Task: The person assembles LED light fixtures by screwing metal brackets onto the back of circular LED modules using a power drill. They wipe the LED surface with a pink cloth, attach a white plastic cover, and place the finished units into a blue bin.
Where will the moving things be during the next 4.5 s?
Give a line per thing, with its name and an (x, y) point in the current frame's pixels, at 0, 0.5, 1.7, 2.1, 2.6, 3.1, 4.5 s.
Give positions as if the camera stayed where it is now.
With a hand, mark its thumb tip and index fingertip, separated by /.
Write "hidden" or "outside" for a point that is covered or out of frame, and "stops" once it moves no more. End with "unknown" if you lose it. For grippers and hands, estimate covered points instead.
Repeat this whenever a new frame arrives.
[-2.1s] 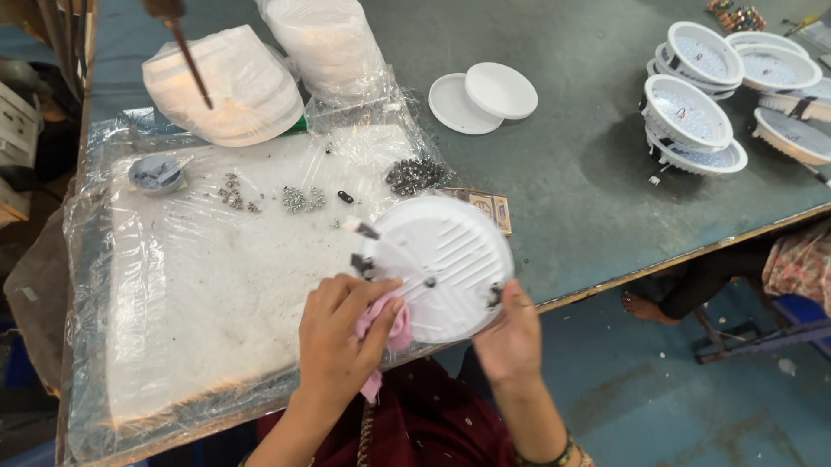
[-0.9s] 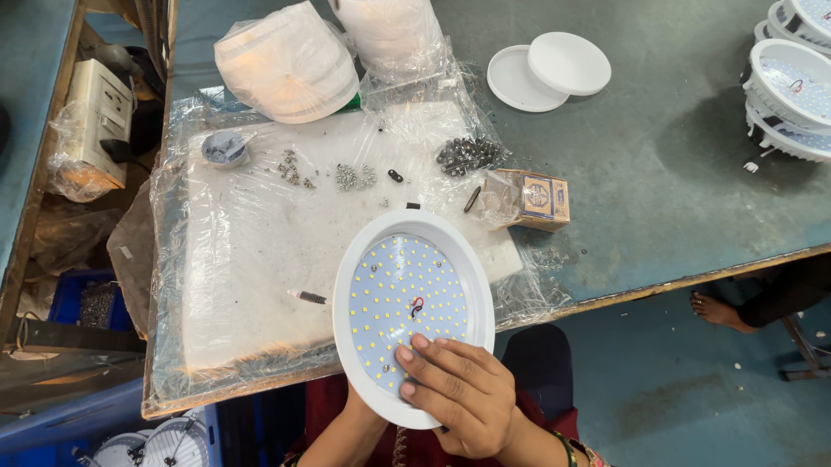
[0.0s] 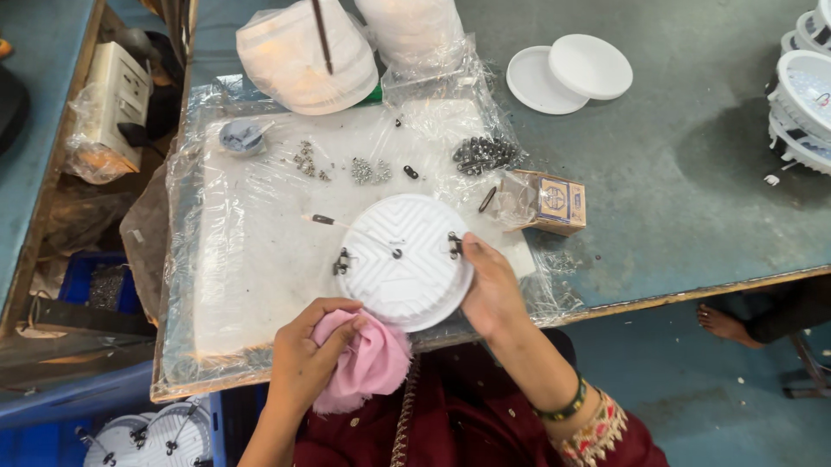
pink cloth: (364, 359) (392, 343) (594, 144) stops
small black cable clamp bracket: (410, 171) (410, 171) (412, 166) (395, 189) (370, 222) (369, 213) (368, 214)
left hand: (358, 323)/(359, 305) (378, 306)/(376, 291) (406, 172)/(411, 165) (359, 211)/(372, 201) (389, 239)/(371, 224) (387, 228)/(382, 217) (376, 227)/(374, 218)
right hand: (470, 238)/(447, 233) (421, 344)/(423, 280) (479, 263)/(482, 243) (478, 279)/(489, 277) (429, 383)/(442, 390) (457, 332)/(461, 310) (452, 317)/(456, 298)

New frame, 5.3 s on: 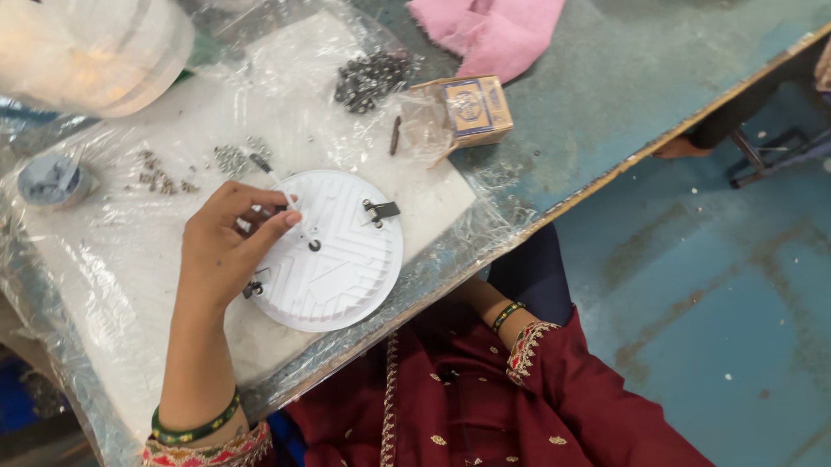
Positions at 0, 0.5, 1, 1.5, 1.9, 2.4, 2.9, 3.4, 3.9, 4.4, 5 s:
small black cable clamp bracket: (271, 211) (284, 213) (293, 211) (295, 218) (293, 221) (270, 226) (310, 240) (312, 239) (316, 239) stops
left hand: (296, 219)/(286, 202) (305, 227)/(293, 206) (312, 228)/(301, 208) (309, 229)/(302, 214) (313, 228)/(300, 216) (274, 225)/(275, 213) (306, 250)/(304, 234) (310, 249)/(308, 237) (311, 245)/(312, 240) (311, 239)/(312, 238) (308, 237)/(311, 236)
right hand: (423, 266)/(415, 252) (421, 269)/(417, 253) (409, 303)/(404, 288) (366, 336)/(357, 299) (328, 313)/(312, 248) (335, 307)/(315, 252) (339, 298)/(326, 257) (339, 290)/(328, 236) (340, 287)/(324, 239) (344, 277)/(325, 230) (345, 276)/(324, 231)

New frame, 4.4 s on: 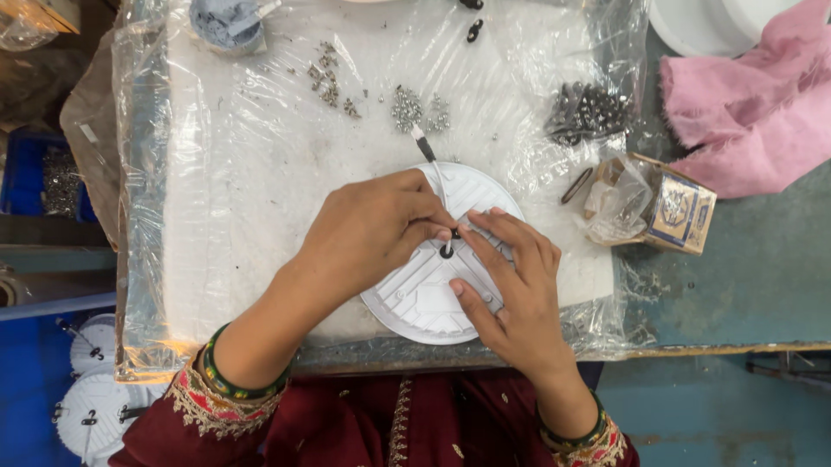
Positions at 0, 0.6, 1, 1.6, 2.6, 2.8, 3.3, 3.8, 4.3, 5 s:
green electric screwdriver: outside outside outside outside outside outside hidden outside (674, 216) (679, 207)
left hand: (447, 230)/(444, 226) (446, 227)/(446, 225) (449, 233)/(442, 226) (448, 230)/(438, 221) (451, 244)/(439, 235) (450, 251)/(443, 234) (451, 249)/(443, 236) stops
right hand: (454, 283)/(465, 228) (454, 282)/(464, 229) (457, 277)/(466, 234) (478, 251)/(468, 237) (500, 275)/(471, 240) (506, 255)/(482, 227) unknown

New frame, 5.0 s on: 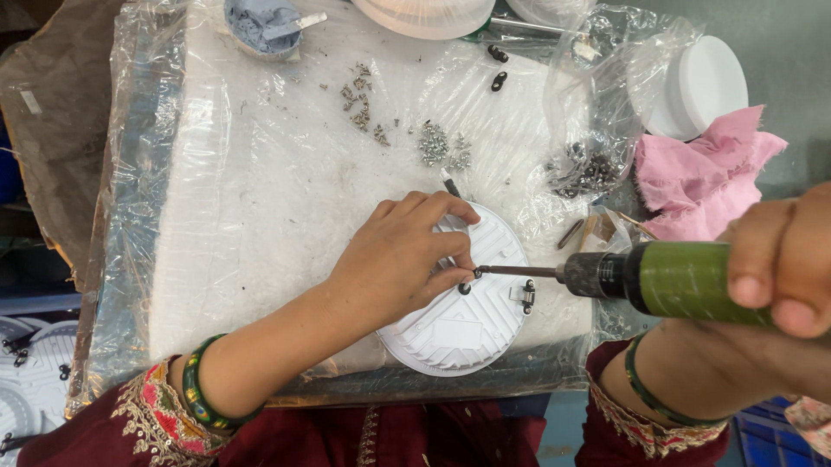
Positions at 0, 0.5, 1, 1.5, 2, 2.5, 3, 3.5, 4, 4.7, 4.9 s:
green electric screwdriver: (682, 279) (678, 280) (686, 286) (694, 291) (686, 270) (673, 259) (611, 290) (620, 272) (591, 308) (685, 287) (674, 283)
left hand: (465, 282)/(457, 275) (466, 281)/(459, 274) (465, 278)/(458, 271) (447, 310)/(471, 271) (438, 313)/(473, 270) (439, 315)/(471, 262) (417, 340)/(468, 231) (415, 341)/(469, 224) (419, 332)/(460, 214) (406, 342)/(490, 258) (409, 339)/(484, 263)
right hand: outside/(814, 320) outside/(810, 348) unknown

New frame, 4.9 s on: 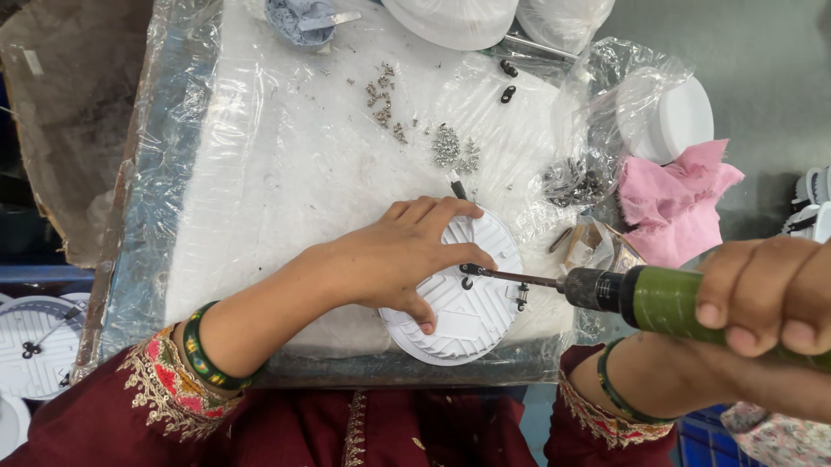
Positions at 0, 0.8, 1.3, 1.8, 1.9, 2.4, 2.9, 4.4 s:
green electric screwdriver: (662, 300) (657, 301) (655, 305) (652, 308) (665, 276) outside hidden (722, 15)
left hand: (415, 334)/(493, 267) (422, 332)/(486, 248) (437, 292)/(467, 244) (421, 325)/(483, 241) (420, 327)/(485, 242) (477, 299)/(494, 224) (496, 256)/(495, 206) (513, 233)/(510, 177)
right hand: outside/(815, 334) (822, 325)/(793, 333) unknown

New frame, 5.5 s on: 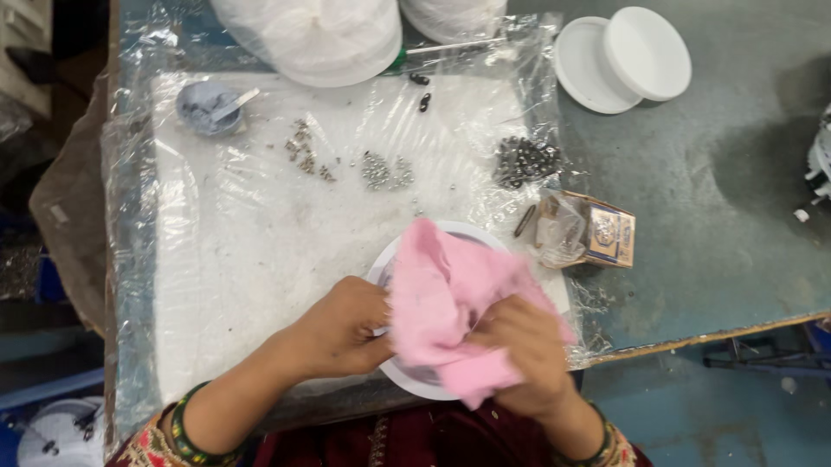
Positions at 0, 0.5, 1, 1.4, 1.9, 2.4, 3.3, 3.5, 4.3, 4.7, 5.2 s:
pink cloth: (465, 309) (699, 173) (642, 164) stops
round white plastic cover: (647, 53) (647, 53) (647, 53) (647, 53) (647, 53) (647, 53) (642, 36) (672, 51) (756, 182) (533, 200) (466, 228)
left hand: (410, 338)/(425, 331) (427, 310)/(440, 287) (442, 313)/(439, 294) (431, 303)/(442, 299) (436, 308)/(447, 297) (431, 283)/(429, 244) (340, 194)/(325, 177) (353, 200)/(333, 177) (354, 216)/(343, 216) (366, 213)/(373, 228) (377, 223)/(389, 206)
right hand: (458, 378)/(469, 338) (649, 199)/(682, 176) (499, 307)/(505, 292) (493, 309)/(501, 292) (492, 307)/(502, 291) (513, 300)/(519, 286) (668, 69)/(673, 55) (715, 43)/(730, 40) (776, 211)/(787, 208) (593, 207)/(590, 181) (527, 226)/(525, 201)

